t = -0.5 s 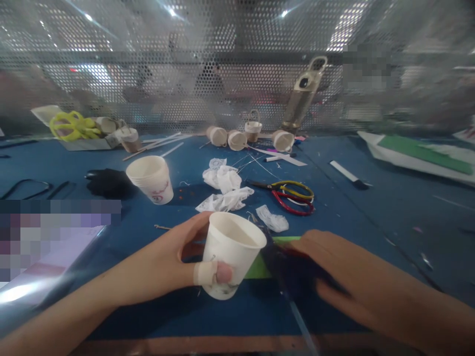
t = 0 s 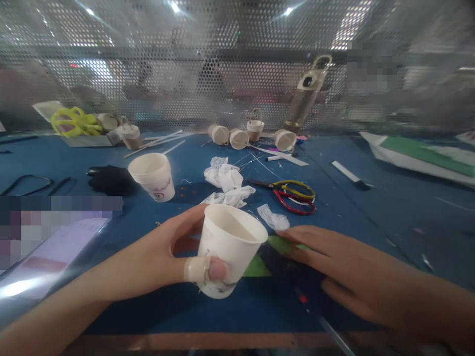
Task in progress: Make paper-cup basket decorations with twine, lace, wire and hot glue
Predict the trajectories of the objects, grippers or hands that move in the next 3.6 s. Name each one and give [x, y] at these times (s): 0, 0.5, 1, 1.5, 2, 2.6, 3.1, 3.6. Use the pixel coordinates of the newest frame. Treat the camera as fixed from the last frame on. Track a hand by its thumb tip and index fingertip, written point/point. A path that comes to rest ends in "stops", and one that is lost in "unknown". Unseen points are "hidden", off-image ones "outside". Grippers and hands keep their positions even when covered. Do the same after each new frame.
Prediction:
white paper cup: [230, 249] [222, 235] [223, 236] [227, 240] [232, 247] [234, 242] [234, 238] [229, 235]
dark blue hot glue gun: [295, 269] [301, 263] [329, 249] [350, 199] [337, 202] [351, 213] [351, 213] hidden
green paper strip: [261, 260] [264, 249] [279, 218] [317, 179] [315, 184] hidden hidden [318, 170]
red and yellow scissors: [289, 194] [289, 194] [289, 194] [289, 194] [289, 194] [292, 184] [307, 169] [302, 199]
long white lace ribbon: [226, 184] [226, 184] [226, 184] [237, 175] [240, 176] [240, 176] [240, 169] [231, 175]
left hand: [228, 268]/[235, 221] [226, 253]/[232, 210] [226, 251]/[233, 212] [223, 265]/[238, 218] [231, 276]/[239, 221] [235, 271]/[238, 220] [237, 268]/[237, 217] [245, 256]/[235, 214]
right hand: [331, 266]/[283, 252] [334, 264]/[299, 252] [354, 252]/[327, 236] [359, 208]/[357, 194] [331, 207]/[323, 186] [295, 187]/[287, 183] [298, 177]/[305, 168] [273, 217]/[272, 193]

